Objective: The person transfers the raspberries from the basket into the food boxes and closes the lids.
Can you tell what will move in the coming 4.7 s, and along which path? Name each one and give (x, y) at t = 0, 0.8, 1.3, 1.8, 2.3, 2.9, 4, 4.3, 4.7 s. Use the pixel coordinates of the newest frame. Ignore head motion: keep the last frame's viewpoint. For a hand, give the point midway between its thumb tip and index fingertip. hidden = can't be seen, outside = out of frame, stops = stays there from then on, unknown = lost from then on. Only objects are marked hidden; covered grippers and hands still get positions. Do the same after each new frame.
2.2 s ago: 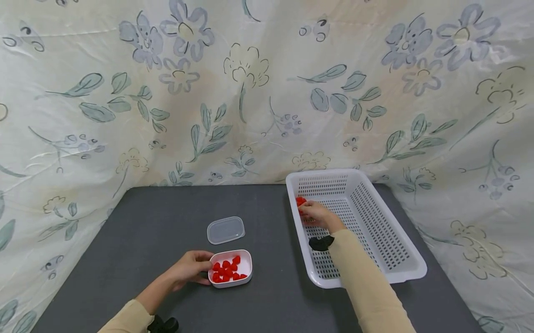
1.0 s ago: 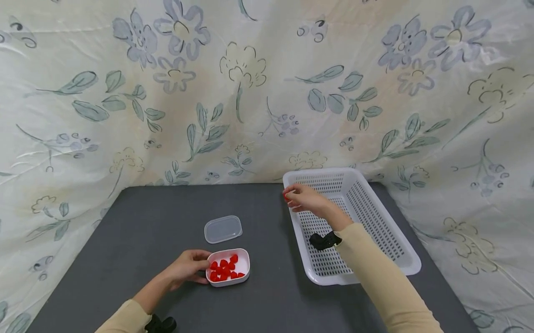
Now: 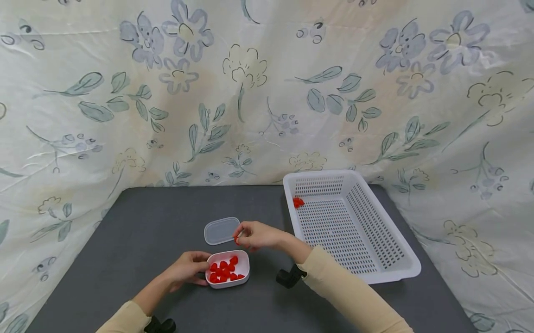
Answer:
red raspberry: (237, 240) (230, 258) (240, 268) stops
right hand: (237, 242) (231, 262) (233, 250) (250, 210) (285, 188) (306, 195) (304, 204) (306, 208) (305, 208)

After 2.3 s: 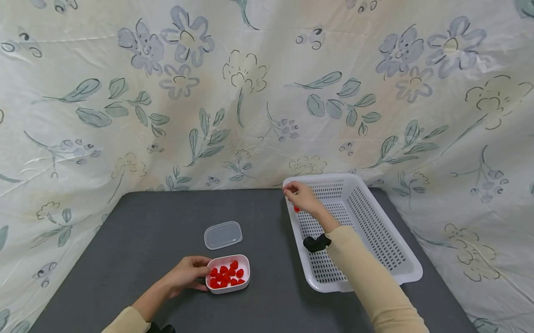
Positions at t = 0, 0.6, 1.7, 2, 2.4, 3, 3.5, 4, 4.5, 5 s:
red raspberry: (301, 206) (301, 206) (302, 206) (303, 208) (304, 210) (302, 222) (302, 224) (301, 221) (298, 211) (292, 201)
right hand: (286, 192) (307, 199) (304, 207) (306, 211) (306, 211) (306, 220) (302, 222) (300, 219) (299, 208) (291, 197)

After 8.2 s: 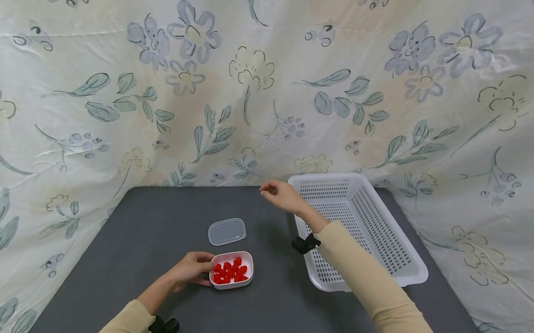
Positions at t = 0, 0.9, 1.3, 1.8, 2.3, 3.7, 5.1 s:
red raspberry: (303, 214) (303, 214) (303, 214) (303, 214) (304, 217) (309, 207) (253, 225)
right hand: (262, 194) (306, 195) (311, 203) (308, 208) (303, 210) (306, 201) (252, 224)

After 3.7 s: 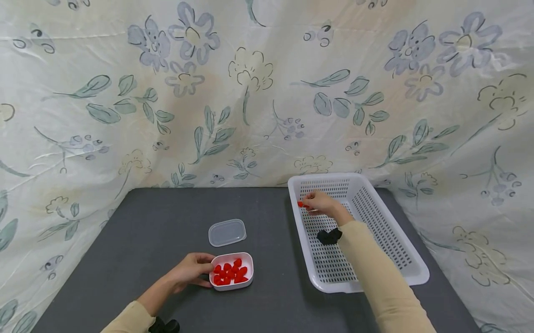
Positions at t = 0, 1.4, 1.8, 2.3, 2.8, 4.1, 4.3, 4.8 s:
red raspberry: (308, 209) (251, 228) (236, 237) (231, 258) (231, 260) hidden hidden hidden
right hand: (305, 203) (250, 226) (237, 245) (232, 261) (231, 261) (303, 189) (308, 191) (309, 196)

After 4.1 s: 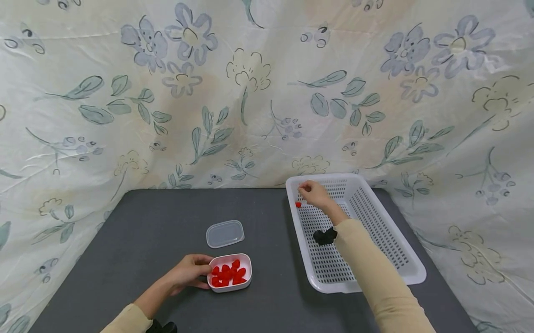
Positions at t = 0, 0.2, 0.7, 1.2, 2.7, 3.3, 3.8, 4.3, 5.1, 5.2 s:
red raspberry: (298, 204) (298, 204) (298, 204) (298, 204) (300, 211) (299, 218) (302, 207) (295, 202) (254, 222) (249, 228)
right hand: (301, 190) (306, 191) (307, 197) (301, 203) (300, 207) (301, 213) (302, 202) (294, 196) (255, 218) (249, 224)

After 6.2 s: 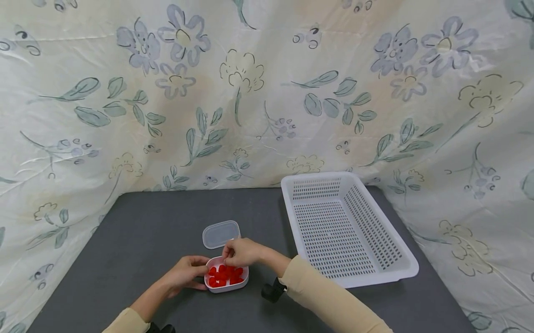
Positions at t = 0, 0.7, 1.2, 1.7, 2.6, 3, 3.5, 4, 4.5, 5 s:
clear plastic lid: (221, 234) (221, 234) (221, 234) (221, 234) (222, 234) (221, 232) (220, 230) (220, 236) (221, 240) (223, 253)
left hand: (213, 269) (213, 268) (205, 253) (198, 240) (203, 237) (201, 235) (199, 229) (199, 237) (204, 244) (206, 257)
right hand: (226, 264) (227, 254) (237, 232) (242, 229) (238, 230) (240, 225) (239, 223) (239, 228) (237, 233) (238, 254)

